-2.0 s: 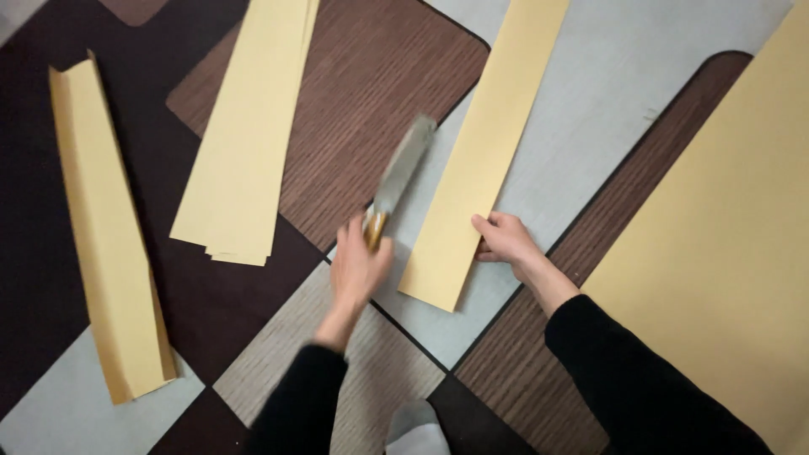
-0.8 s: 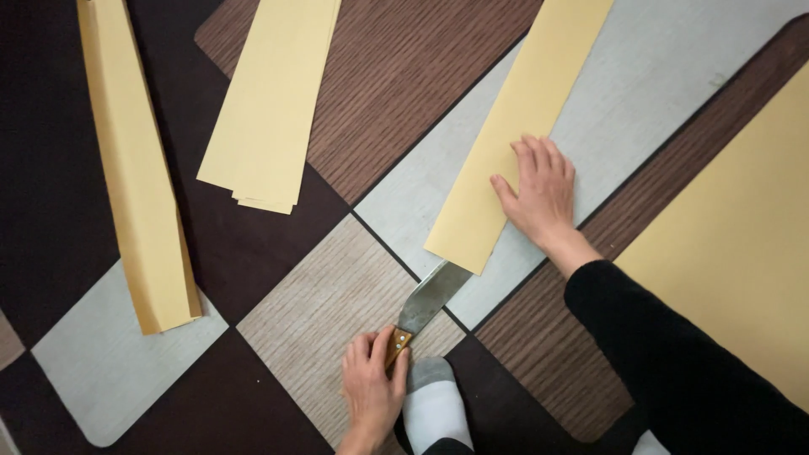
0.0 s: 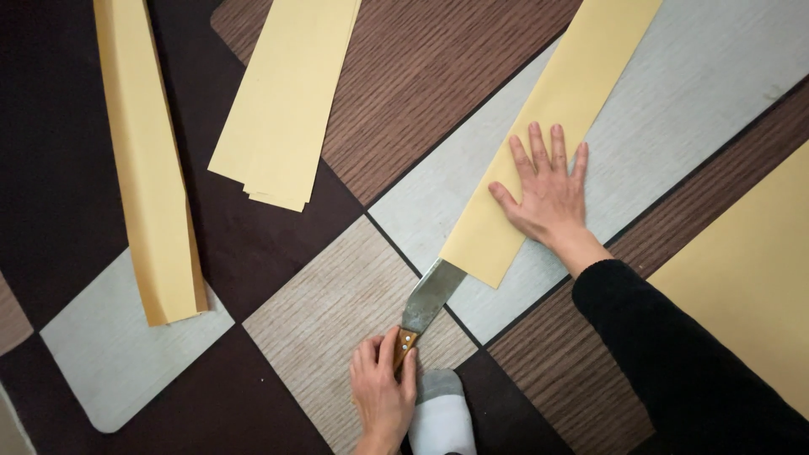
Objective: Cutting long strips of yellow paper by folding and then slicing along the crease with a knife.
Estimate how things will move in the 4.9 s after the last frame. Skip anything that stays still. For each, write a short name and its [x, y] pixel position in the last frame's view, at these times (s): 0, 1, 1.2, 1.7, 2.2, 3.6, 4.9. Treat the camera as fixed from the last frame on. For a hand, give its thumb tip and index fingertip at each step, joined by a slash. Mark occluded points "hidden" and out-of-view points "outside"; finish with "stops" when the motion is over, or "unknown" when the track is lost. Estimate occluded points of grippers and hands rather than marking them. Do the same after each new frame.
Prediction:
knife with wooden handle: [422, 307] [409, 317] [420, 305] [421, 303] [421, 299] [421, 308] [429, 290]
left hand: [413, 353]/[396, 328] [400, 362]/[383, 335] [409, 350]/[393, 324] [410, 347]/[394, 321] [409, 344]/[393, 317] [411, 352]/[394, 323] [417, 333]/[402, 305]
right hand: [493, 185]/[516, 136] [489, 191]/[514, 142] [489, 190]/[514, 143] [491, 192]/[516, 144] [491, 191]/[516, 143] [492, 205]/[515, 157] [494, 209]/[520, 157]

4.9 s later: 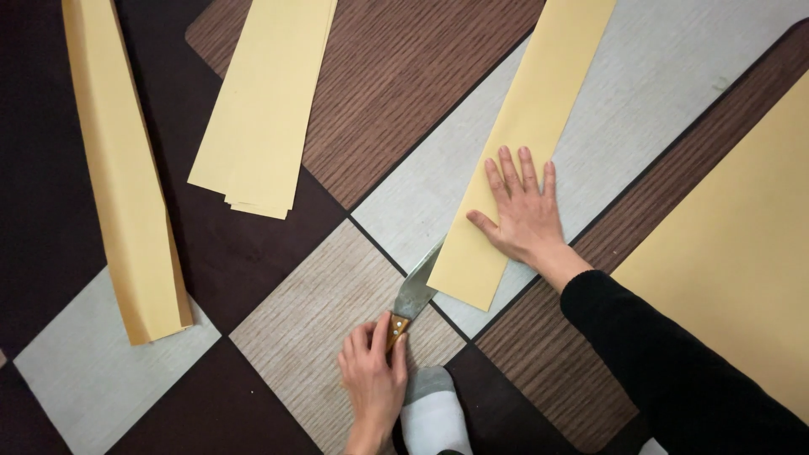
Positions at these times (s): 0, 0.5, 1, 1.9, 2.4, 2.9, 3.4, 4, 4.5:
knife with wooden handle: [412, 296] [414, 284] [417, 266] [416, 257] [410, 255] [414, 257] [419, 244] [425, 223] [433, 201]
left hand: [403, 339]/[387, 312] [404, 324]/[389, 298] [407, 304]/[393, 279] [472, 299]/[473, 272] [401, 294]/[384, 266] [405, 297]/[391, 271] [410, 284]/[395, 258] [415, 261]/[401, 235] [423, 240]/[407, 215]
right hand: [470, 211]/[492, 159] [471, 213]/[494, 160] [471, 214]/[496, 159] [502, 118]/[526, 71] [503, 108]/[530, 62] [505, 107]/[531, 61] [506, 107]/[533, 60] [509, 102]/[535, 58] [512, 99]/[537, 55]

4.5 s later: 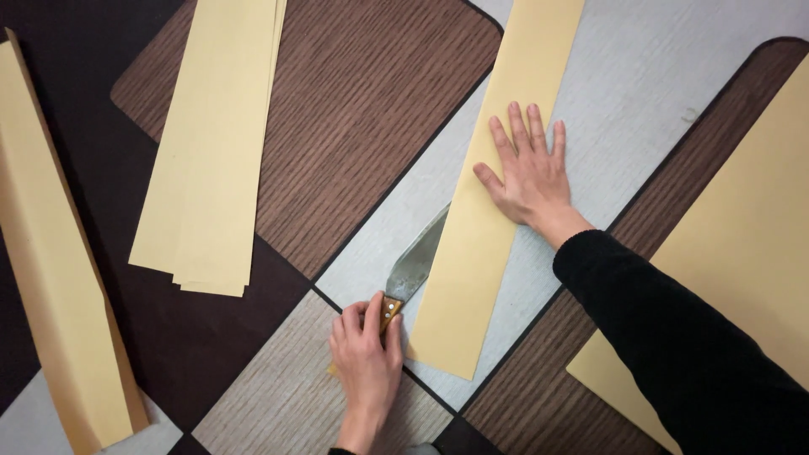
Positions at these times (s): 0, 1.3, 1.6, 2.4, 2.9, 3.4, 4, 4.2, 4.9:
knife with wooden handle: [406, 278] [420, 224] [422, 213] [431, 180] [427, 179] [427, 179] [430, 185] [430, 183] [435, 155]
left hand: [397, 318]/[379, 292] [409, 264]/[394, 237] [411, 253]/[395, 228] [423, 222]/[406, 197] [468, 249]/[465, 219] [457, 244]/[453, 214] [421, 229]/[403, 201] [423, 226]/[403, 198] [428, 196]/[409, 170]
right hand: [477, 165]/[497, 118] [478, 163]/[509, 107] [479, 162]/[511, 106] [477, 164]/[508, 108] [493, 118]/[511, 89] [511, 53]/[529, 3] [515, 47]/[531, 2] [515, 46]/[532, 1] [515, 43]/outside

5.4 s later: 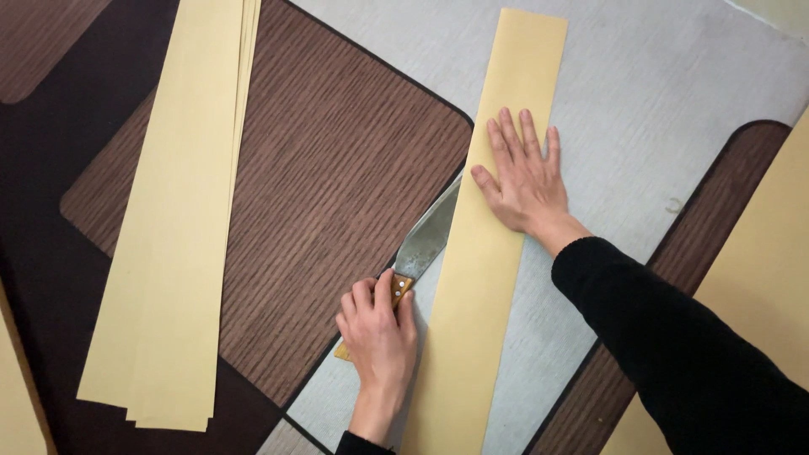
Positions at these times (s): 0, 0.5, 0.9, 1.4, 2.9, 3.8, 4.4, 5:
knife with wooden handle: [413, 257] [418, 237] [420, 222] [425, 217] [439, 138] [447, 92] [445, 67] [395, 212]
left hand: [408, 294]/[388, 272] [411, 275]/[390, 252] [414, 261]/[395, 238] [422, 257]/[403, 236] [432, 184]/[414, 161] [439, 136]/[420, 116] [438, 114]/[419, 96] [384, 257]/[362, 232]
right hand: [478, 167]/[496, 120] [478, 169]/[499, 121] [477, 169]/[499, 121] [474, 170]/[496, 121] [467, 179]/[492, 128] [462, 179]/[489, 127] [463, 180]/[492, 127] [527, 149]/[555, 110]

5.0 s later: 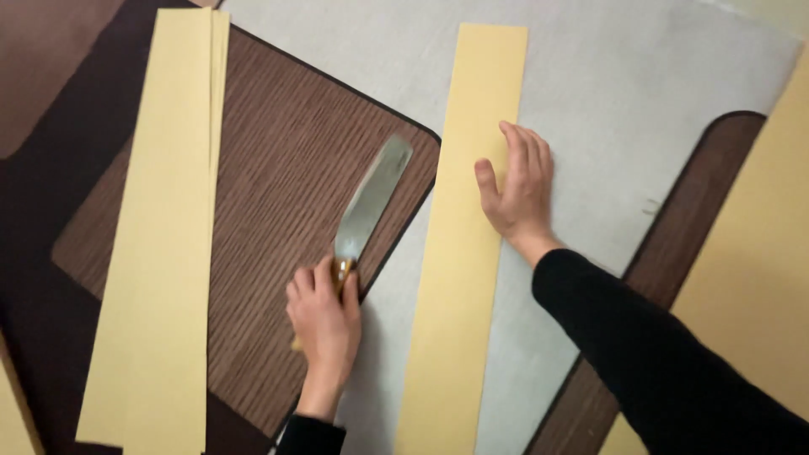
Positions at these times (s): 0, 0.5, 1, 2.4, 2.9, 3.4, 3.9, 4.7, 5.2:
knife with wooden handle: [353, 236] [370, 339] stops
folded yellow paper strip: [466, 227] [466, 227] [455, 244] [270, 279] [252, 233] hidden hidden hidden hidden
large yellow paper sheet: [756, 278] [756, 278] [756, 278] [756, 278] [756, 278] [756, 278] [756, 278] [756, 278] [721, 343]
left hand: [354, 279]/[330, 258] [441, 454]/[391, 418] outside/[429, 450] outside [176, 436]/[159, 429] [383, 385]/[383, 354] [636, 390]/[600, 360] [596, 379]/[583, 371] [535, 389]/[520, 394]
right hand: [476, 164]/[499, 124] [499, 330]/[528, 282] [499, 399]/[524, 360] [267, 399]/[279, 366] [411, 385]/[403, 357] [716, 401]/[711, 357] [759, 437]/[787, 381] [766, 436]/[801, 384] [702, 435]/[721, 370]

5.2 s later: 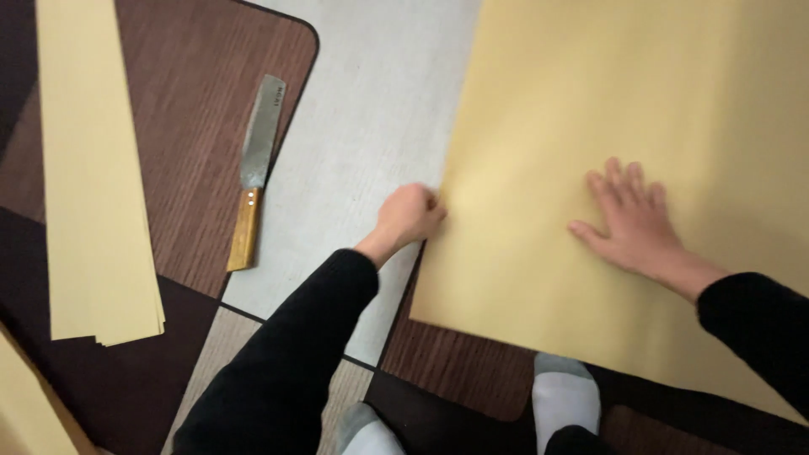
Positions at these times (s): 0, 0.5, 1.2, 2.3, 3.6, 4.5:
knife with wooden handle: [255, 168] [255, 168] [214, 211] [125, 254] stops
large yellow paper sheet: [632, 183] [492, 165] [344, 142] [331, 186] [296, 242] [303, 245]
left hand: [437, 211]/[427, 220] [350, 240]/[346, 247] [251, 278]/[234, 246] [335, 308]/[318, 260] [345, 306]/[344, 262] [345, 318]/[350, 274]
right hand: [576, 225]/[595, 171] [474, 225]/[479, 177] [431, 228]/[428, 171] [409, 229]/[394, 211] [377, 240]/[397, 238] [386, 241]/[403, 240]

